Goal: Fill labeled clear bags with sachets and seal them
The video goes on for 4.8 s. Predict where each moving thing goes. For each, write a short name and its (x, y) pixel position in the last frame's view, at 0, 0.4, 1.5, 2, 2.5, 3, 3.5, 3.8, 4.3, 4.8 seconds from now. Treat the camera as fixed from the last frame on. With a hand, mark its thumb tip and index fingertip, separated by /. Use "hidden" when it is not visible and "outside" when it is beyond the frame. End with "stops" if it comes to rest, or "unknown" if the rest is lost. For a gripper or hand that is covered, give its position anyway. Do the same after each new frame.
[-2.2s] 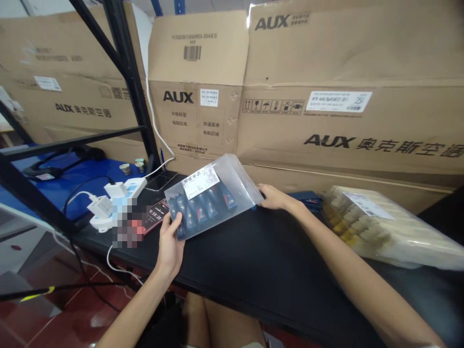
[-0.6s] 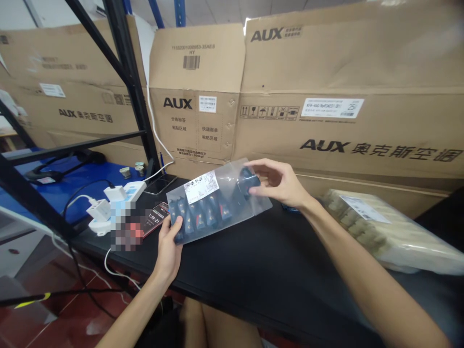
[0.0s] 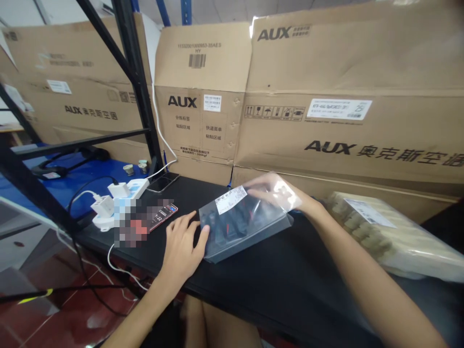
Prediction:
clear labeled bag of blue sachets: (245, 218) (235, 220) stops
left hand: (206, 227)/(206, 224) (189, 226)/(185, 216) (191, 226)/(187, 217) (190, 225)/(182, 219) stops
right hand: (247, 193)/(240, 189) (246, 198)/(242, 200) stops

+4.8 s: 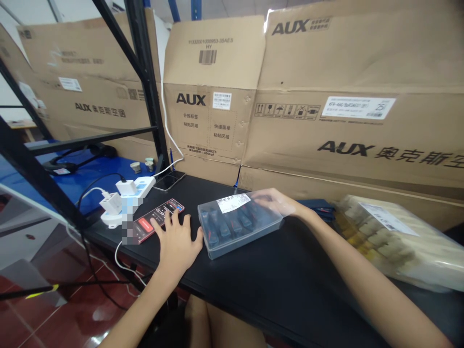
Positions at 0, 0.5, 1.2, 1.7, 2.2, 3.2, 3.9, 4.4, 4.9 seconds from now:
clear labeled bag of blue sachets: (241, 221) (241, 222) (240, 222) (241, 221) (240, 221) (251, 205) (230, 225) (232, 223) (220, 213)
left hand: (197, 226)/(189, 219) (197, 225)/(188, 218) (196, 226)/(188, 218) (194, 222)/(182, 214) (195, 221)/(183, 212) (208, 216)/(205, 209) (198, 219)/(202, 215) (198, 219)/(202, 214) (190, 215)/(195, 210)
right hand: (253, 200)/(250, 203) (253, 201)/(250, 203) (252, 201)/(249, 204) (252, 201)/(250, 204) (252, 202)/(248, 204) (264, 181)/(256, 170) (320, 207)/(312, 200) unknown

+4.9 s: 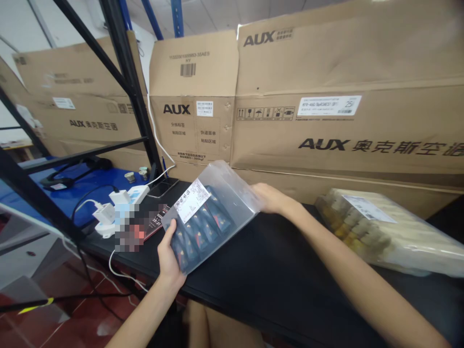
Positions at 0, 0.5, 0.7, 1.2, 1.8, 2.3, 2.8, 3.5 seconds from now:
clear labeled bag of blue sachets: (209, 216) (212, 217) (213, 215) (225, 223) (231, 227) (227, 222) (209, 213) (212, 213)
dark blue sachet: hidden hidden (262, 170) (265, 192) (264, 201) (255, 205) hidden hidden
dark blue sachet: hidden hidden (310, 218) (310, 218) (310, 218) (310, 218) (299, 213) (267, 160)

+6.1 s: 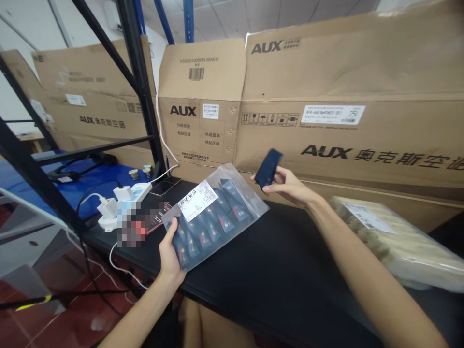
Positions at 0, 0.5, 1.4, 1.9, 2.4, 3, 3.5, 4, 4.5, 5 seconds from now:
clear labeled bag of blue sachets: (212, 216) (217, 216) (216, 221) (214, 216) (263, 223) (258, 234) (265, 231) (263, 221) (246, 219) (247, 219)
dark blue sachet: (268, 168) (263, 173) (274, 188) (266, 180) (283, 173) hidden hidden hidden hidden hidden
left hand: (179, 219)/(185, 214) (181, 219)/(186, 215) (180, 221)/(185, 218) (175, 220)/(180, 216) (226, 261)/(225, 238) (255, 229)/(257, 196) (251, 222)/(252, 197) (245, 207)/(258, 191) (218, 190)/(229, 178) (233, 190)/(224, 176)
right hand: (261, 191)/(260, 176) (250, 197)/(249, 176) (270, 209)/(240, 189) (266, 195)/(258, 185) (278, 197)/(257, 171) (270, 217)/(243, 195) (287, 211)/(269, 201) unknown

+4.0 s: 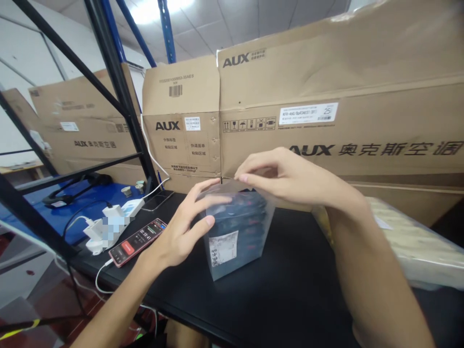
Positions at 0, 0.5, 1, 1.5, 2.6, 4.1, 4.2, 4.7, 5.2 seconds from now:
clear labeled bag of blue sachets: (236, 230) (220, 229) (220, 229) (220, 230) (221, 232) (217, 235) (217, 234) (218, 234) (221, 233)
left hand: (217, 217)/(231, 198) (192, 202)/(203, 188) (204, 200)/(198, 187) (203, 198)/(199, 189) (200, 207)/(202, 190) (188, 200)/(200, 192) (188, 201)/(202, 194) (188, 202)/(202, 190) (206, 205)/(207, 193)

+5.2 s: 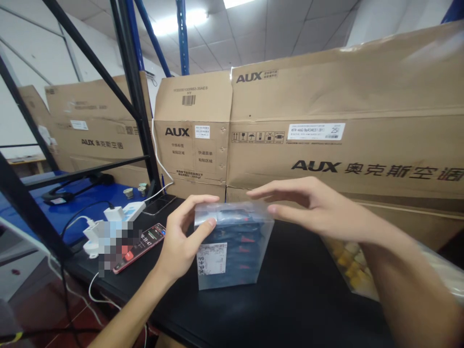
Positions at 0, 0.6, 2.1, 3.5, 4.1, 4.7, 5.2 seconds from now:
clear labeled bag of blue sachets: (231, 246) (233, 246) (232, 251) (229, 247) (226, 246) (175, 210) (175, 210)
clear labeled bag of yellow sachets: (397, 266) (397, 266) (397, 266) (397, 266) (397, 266) (397, 266) (386, 260)
left hand: (217, 215)/(218, 202) (216, 213)/(221, 210) (248, 209)/(247, 211) (217, 201)/(220, 213) (211, 202)/(216, 206) (198, 256)/(206, 249) (199, 261)/(206, 253)
right hand: (261, 211)/(246, 197) (263, 199)/(253, 203) (256, 226)/(250, 209) (219, 208)/(227, 212) (217, 217)/(216, 207) (218, 202)/(229, 209) (351, 238)/(360, 229)

